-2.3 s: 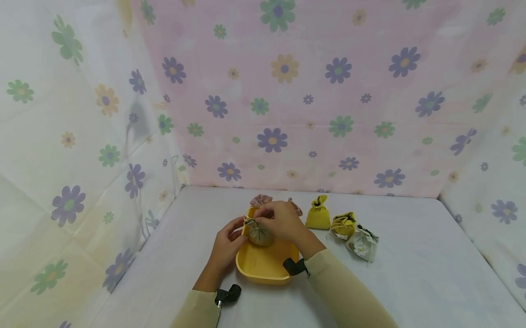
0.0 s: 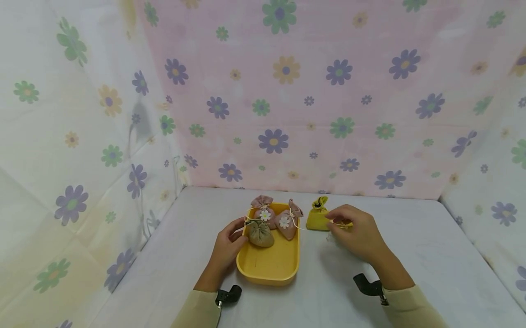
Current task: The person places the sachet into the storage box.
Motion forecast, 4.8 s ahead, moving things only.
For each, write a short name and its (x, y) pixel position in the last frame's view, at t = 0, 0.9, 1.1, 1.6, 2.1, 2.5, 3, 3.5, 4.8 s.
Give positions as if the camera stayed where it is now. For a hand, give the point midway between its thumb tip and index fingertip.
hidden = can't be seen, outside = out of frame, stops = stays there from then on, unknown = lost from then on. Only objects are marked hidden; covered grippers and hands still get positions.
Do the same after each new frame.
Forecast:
pale grey-white drawstring sachet: (363, 245) (363, 245) (362, 244) (362, 244) (362, 245) (361, 246) (360, 245) (357, 240) (348, 224)
right hand: (322, 222) (352, 231) (354, 233) (360, 235) (361, 232) (360, 231) (359, 230) (358, 227) (349, 207)

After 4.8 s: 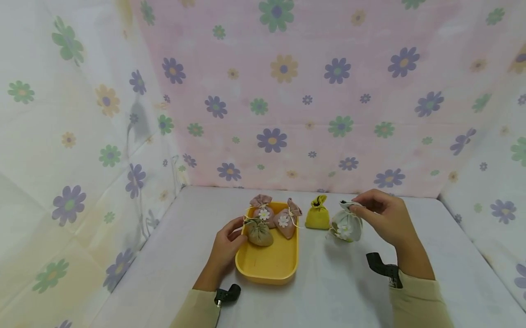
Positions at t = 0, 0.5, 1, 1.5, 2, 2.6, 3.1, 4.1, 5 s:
pale grey-white drawstring sachet: (347, 223) (336, 223) (320, 222) (301, 228) (286, 231) (285, 236) (284, 241) stops
right hand: (348, 206) (336, 206) (321, 206) (302, 212) (288, 217) (284, 221) (283, 224) (283, 226) (309, 211)

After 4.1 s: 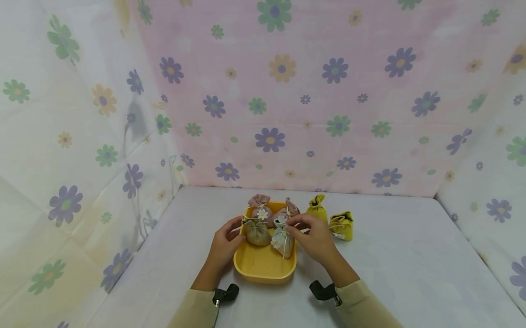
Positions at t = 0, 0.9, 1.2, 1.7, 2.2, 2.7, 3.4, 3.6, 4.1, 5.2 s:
right hand: (281, 226) (307, 211) (319, 206) (330, 204) (330, 207) (332, 213) (341, 206) (342, 205) (340, 207) (334, 201)

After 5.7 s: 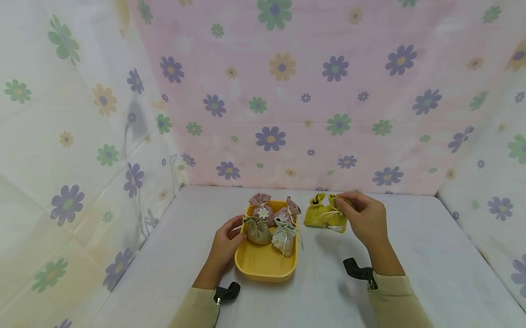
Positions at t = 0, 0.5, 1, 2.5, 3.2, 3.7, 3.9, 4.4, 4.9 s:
yellow sachet with white flower: (334, 217) (323, 220) (308, 226) (267, 249) (254, 254) (254, 256) stops
right hand: (331, 199) (322, 199) (307, 205) (258, 231) (244, 238) (244, 240) (245, 239) (252, 232) (277, 210)

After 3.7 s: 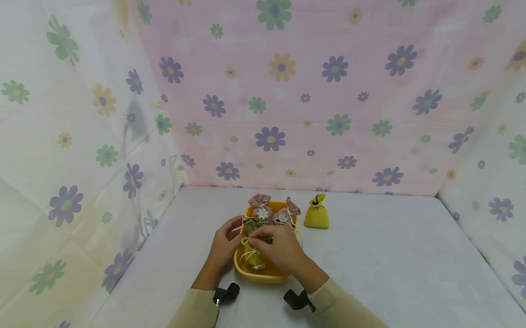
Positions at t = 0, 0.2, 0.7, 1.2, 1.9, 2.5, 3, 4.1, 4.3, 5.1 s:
right hand: (243, 240) (245, 240) (251, 233) (277, 210) (302, 196) (310, 196) (310, 199) (315, 202) (317, 203) (318, 206)

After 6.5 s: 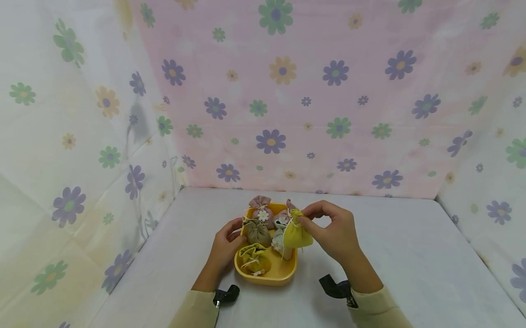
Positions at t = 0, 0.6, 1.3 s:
yellow drawstring sachet: (297, 233) (277, 256) (279, 261)
right hand: (296, 217) (274, 242) (278, 244)

